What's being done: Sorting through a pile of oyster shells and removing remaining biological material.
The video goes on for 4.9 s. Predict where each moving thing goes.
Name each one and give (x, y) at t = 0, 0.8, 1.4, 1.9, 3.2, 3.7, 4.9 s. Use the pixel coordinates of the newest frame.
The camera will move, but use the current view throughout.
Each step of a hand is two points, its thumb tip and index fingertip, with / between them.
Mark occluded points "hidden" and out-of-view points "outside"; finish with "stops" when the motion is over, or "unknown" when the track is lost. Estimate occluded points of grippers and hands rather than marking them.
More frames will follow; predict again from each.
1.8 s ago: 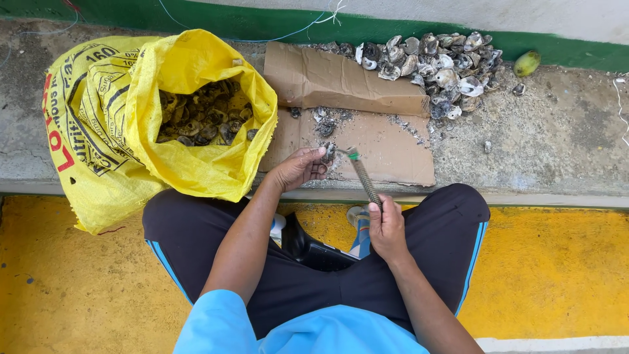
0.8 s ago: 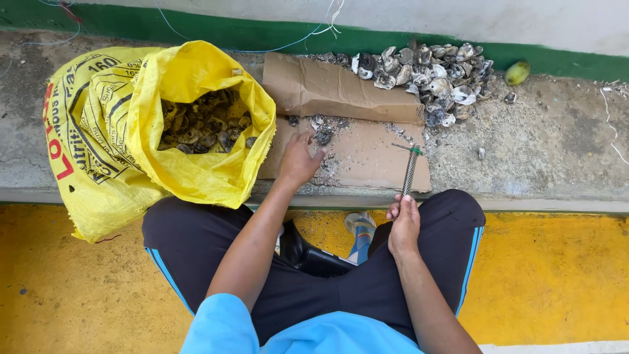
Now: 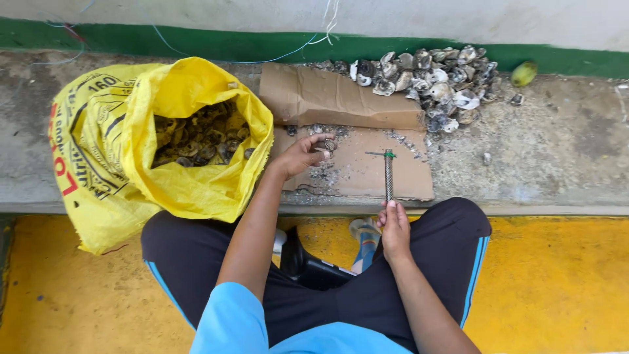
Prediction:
metal rebar pick with green band and nail tip: (389, 181) (345, 197) (348, 196) (348, 199) (329, 207) (331, 208) (333, 204)
dark gray oyster shell: (322, 147) (305, 171) (305, 174) (290, 163) (302, 189) stops
left hand: (328, 158)/(335, 137) (314, 183)/(313, 164) (314, 185)/(314, 167) (302, 171)/(300, 153) (298, 202)/(305, 178) (300, 201)/(307, 176) (300, 198)/(305, 172)
right hand: (392, 201)/(381, 205) (355, 217)/(356, 212) (355, 215)/(357, 211) (357, 216)/(361, 215) (340, 224)/(345, 223) stops

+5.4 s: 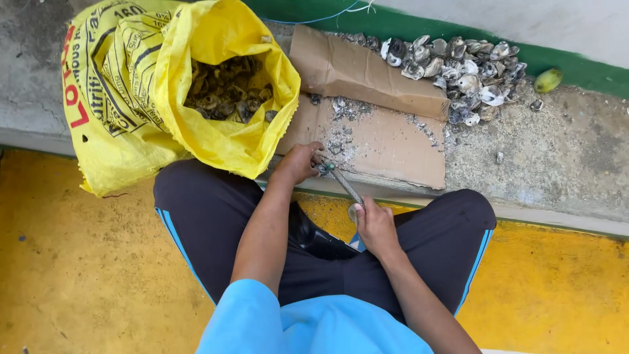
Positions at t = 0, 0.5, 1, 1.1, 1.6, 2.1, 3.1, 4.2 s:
metal rebar pick with green band and nail tip: (347, 188) (358, 184) (369, 174) (345, 190) (364, 178) (361, 177) (342, 187) (341, 185)
left hand: (316, 174)/(323, 149) (318, 174)/(323, 147) (316, 178)/(322, 150) (317, 175)/(323, 150) (319, 176)/(323, 150) (318, 177)/(324, 153) (321, 184)/(314, 164) (322, 178)/(308, 166)

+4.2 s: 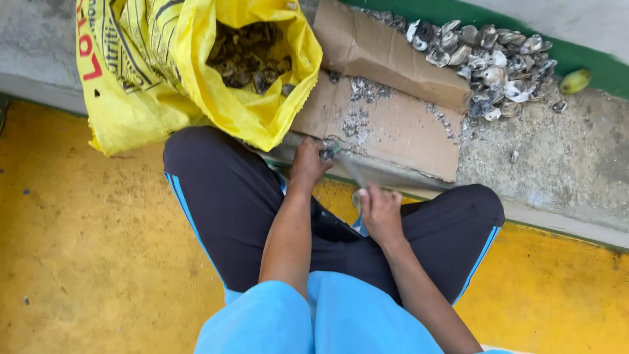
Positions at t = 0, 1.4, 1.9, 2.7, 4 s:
metal rebar pick with green band and nail tip: (353, 172) (354, 173) (356, 175) (361, 171) (389, 159)
dark gray oyster shell: (325, 154) (327, 154) (328, 155) (331, 152) (337, 143)
left hand: (333, 165)/(320, 150) (333, 163)/(328, 146) (335, 164)/(327, 148) (338, 162)/(329, 150) (334, 141)/(342, 148)
right hand: (364, 196)/(367, 187) (365, 194)/(368, 185) (363, 194)/(368, 186) (367, 196)/(372, 187) (394, 185)/(386, 182)

